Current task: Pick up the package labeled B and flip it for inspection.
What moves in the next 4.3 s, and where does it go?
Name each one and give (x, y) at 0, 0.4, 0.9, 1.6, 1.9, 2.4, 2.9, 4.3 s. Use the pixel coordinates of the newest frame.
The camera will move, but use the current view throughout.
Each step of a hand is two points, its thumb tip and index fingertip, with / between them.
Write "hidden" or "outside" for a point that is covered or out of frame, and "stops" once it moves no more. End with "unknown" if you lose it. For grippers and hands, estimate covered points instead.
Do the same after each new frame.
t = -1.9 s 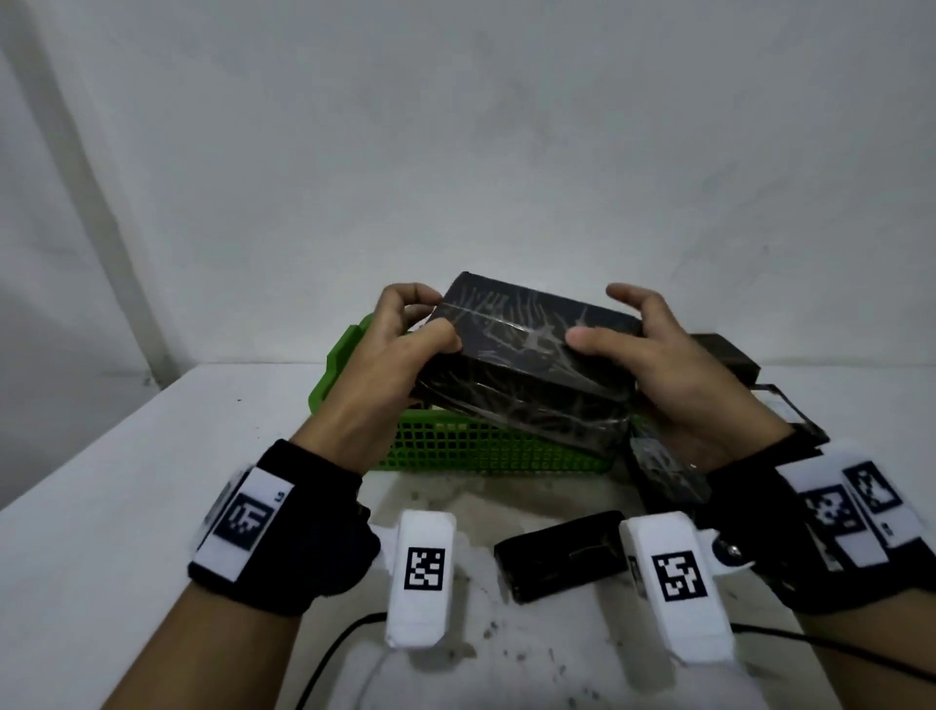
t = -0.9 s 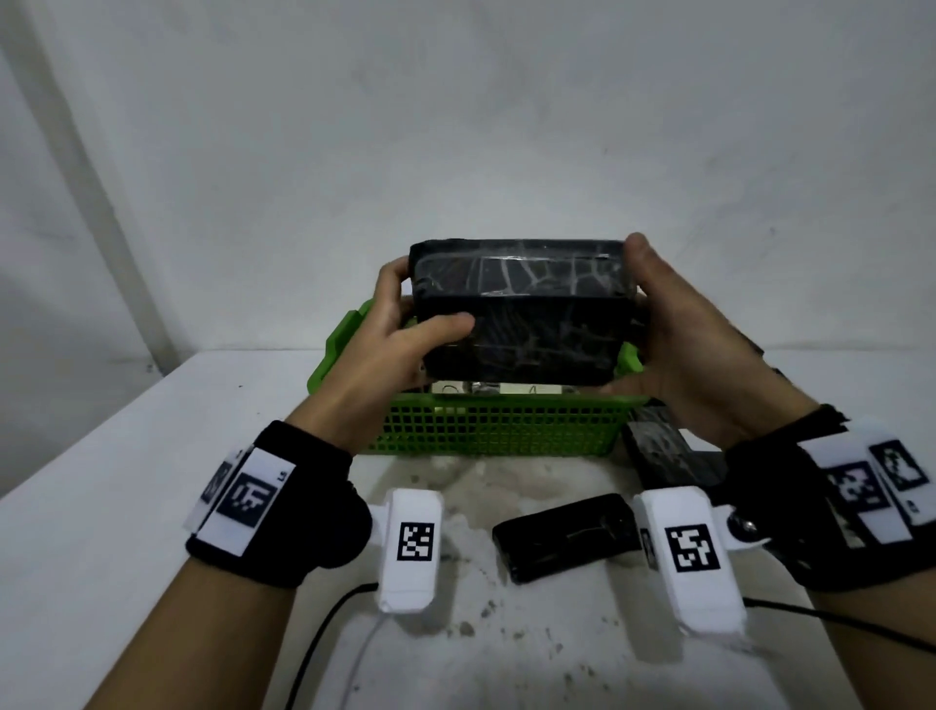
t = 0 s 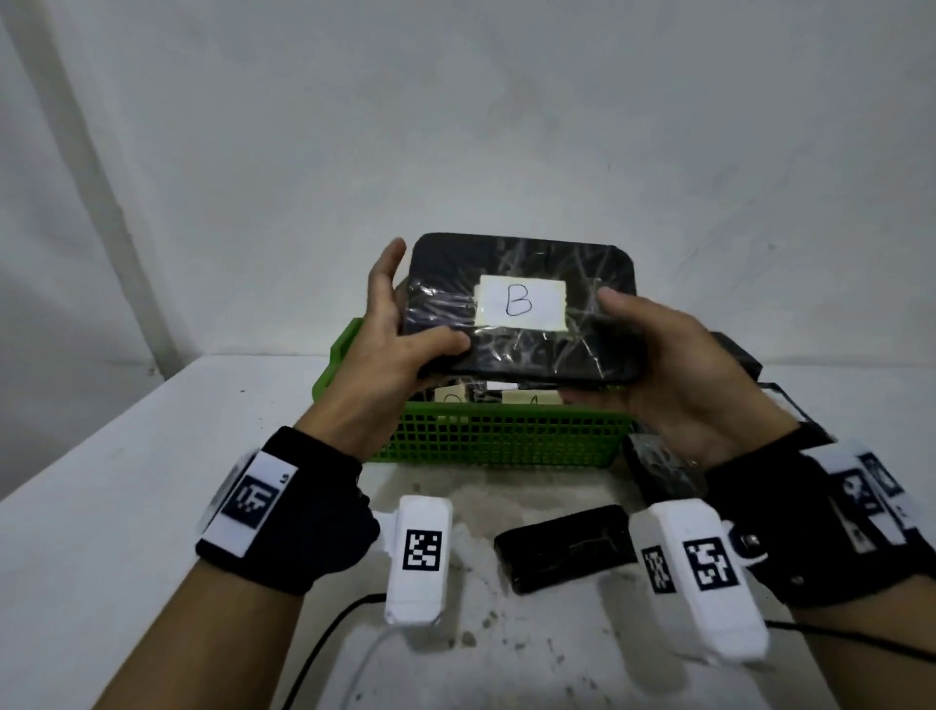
large black plastic-wrapped package labeled B: (521, 307) (526, 312) (527, 296) (512, 333) (555, 339) (569, 332) (519, 292) (495, 274)
left hand: (463, 339)/(412, 236) (469, 286)/(453, 255) (470, 267)/(521, 266) (460, 269)/(500, 287) (509, 323)/(501, 264) (501, 318)/(483, 229) (521, 382)/(470, 209) (443, 300)/(391, 260)
right hand: (591, 302)/(573, 302) (574, 317)/(592, 285) (592, 280)/(593, 231) (515, 399)/(517, 266) (538, 301)/(531, 275) (564, 350)/(566, 281) (601, 275)/(540, 259) (625, 271)/(596, 254)

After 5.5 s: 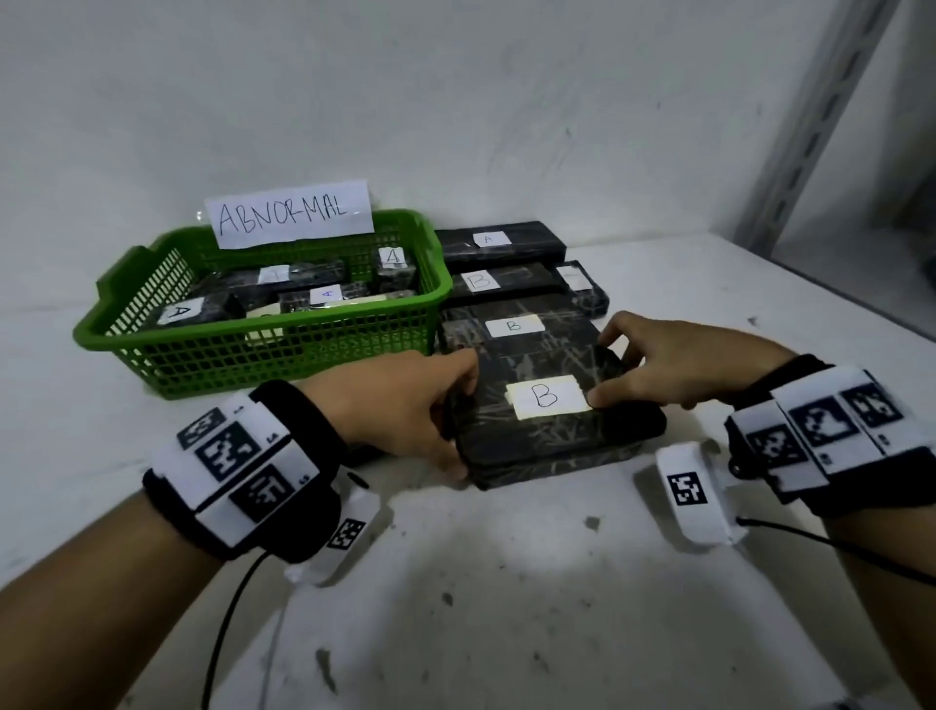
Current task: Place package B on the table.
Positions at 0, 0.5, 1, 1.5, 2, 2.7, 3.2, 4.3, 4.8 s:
large black plastic-wrapped package labeled B: (547, 407) (498, 420) (498, 420) (498, 420) hidden hidden hidden hidden hidden
small slim black package with white label: hidden (390, 427) (207, 356) (201, 211) (247, 203) (223, 199) (241, 206) (242, 210) (240, 217)
left hand: (471, 480)/(469, 398) (362, 454)/(367, 405) (102, 321)/(154, 358) (175, 213)/(167, 188) (222, 209)/(217, 199) (184, 194)/(191, 195) (220, 221)/(197, 164) (202, 214)/(204, 192) (204, 219)/(198, 189)
right hand: (582, 397)/(594, 351) (435, 381)/(443, 348) (230, 331)/(227, 314) (213, 201)/(236, 184) (256, 194)/(277, 178) (244, 203)/(269, 188) (275, 213)/(268, 163) (247, 232)/(270, 178) (259, 222)/(267, 183)

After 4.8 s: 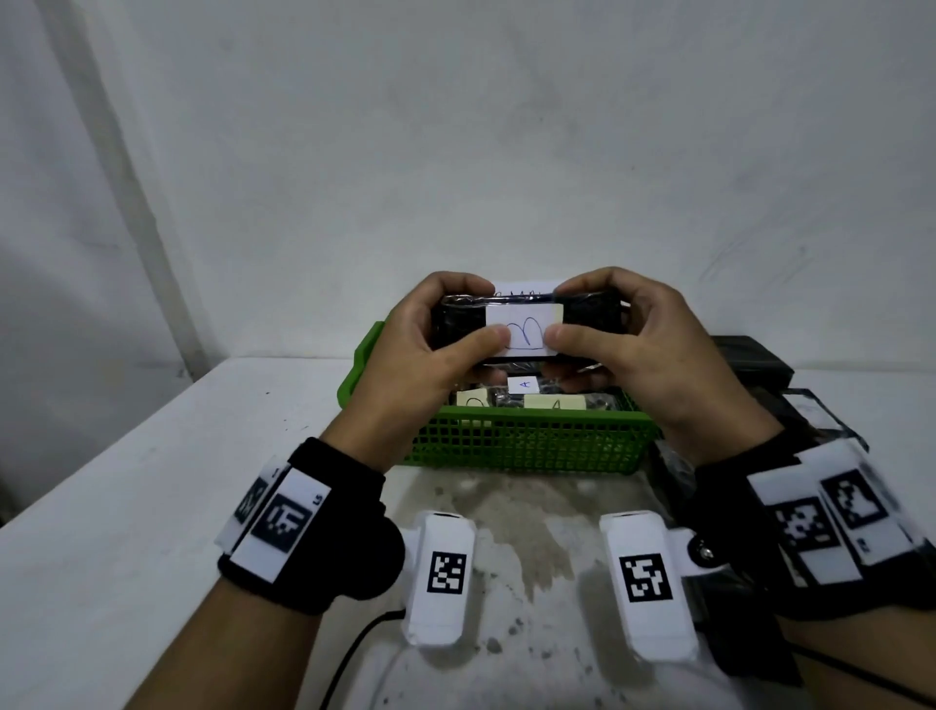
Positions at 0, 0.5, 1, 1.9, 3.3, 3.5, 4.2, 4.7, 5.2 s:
small slim black package with white label: (526, 325) (499, 348) (526, 348) (533, 357) (537, 350) (541, 355) outside outside outside
left hand: (498, 324)/(496, 297) (493, 309)/(531, 325) (529, 322)/(556, 340) (523, 387)/(523, 321) (523, 390)/(529, 323) (527, 400)/(537, 333) (862, 420)/(851, 360) (876, 601)/(865, 491) (901, 554)/(870, 467)
right hand: (544, 331)/(554, 296) (520, 340)/(535, 273) (512, 424)/(535, 263) (548, 379)/(527, 277) (553, 338)/(533, 316) (545, 341)/(548, 324) (879, 368)/(881, 347) (907, 505)/(918, 506) (926, 447)/outside

